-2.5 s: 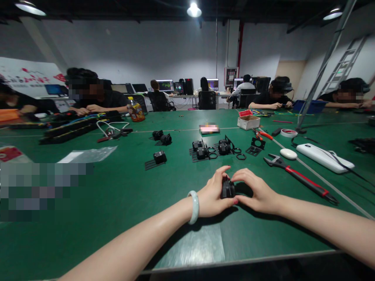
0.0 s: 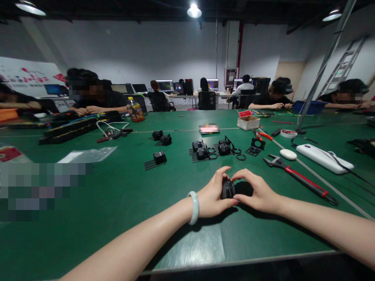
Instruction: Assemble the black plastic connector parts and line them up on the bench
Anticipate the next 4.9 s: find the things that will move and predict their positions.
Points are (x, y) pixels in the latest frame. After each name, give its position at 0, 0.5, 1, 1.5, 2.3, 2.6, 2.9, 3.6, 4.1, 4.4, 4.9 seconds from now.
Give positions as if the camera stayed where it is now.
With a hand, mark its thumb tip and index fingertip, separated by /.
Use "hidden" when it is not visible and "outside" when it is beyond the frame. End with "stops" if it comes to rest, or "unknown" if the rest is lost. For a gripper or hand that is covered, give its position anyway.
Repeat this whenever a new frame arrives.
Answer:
right hand: (238, 199)/(233, 183) (236, 194)/(232, 183) (238, 200)/(232, 184) (237, 197)/(233, 185) (235, 193)/(232, 188) (235, 191)/(232, 189) (235, 191)/(231, 189) (238, 200)/(231, 184) stops

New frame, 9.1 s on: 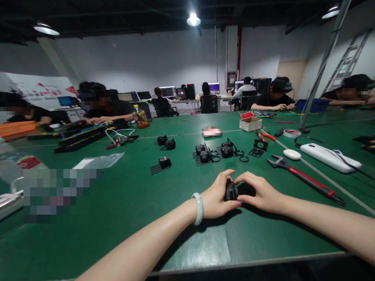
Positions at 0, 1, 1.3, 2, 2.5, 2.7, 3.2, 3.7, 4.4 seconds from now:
right hand: (242, 200)/(236, 187) (239, 196)/(235, 189) (238, 192)/(236, 192) (241, 186)/(236, 186) (242, 202)/(235, 188) (241, 201)/(234, 187) (239, 197)/(234, 187) (241, 199)/(236, 185) (242, 203)/(236, 189)

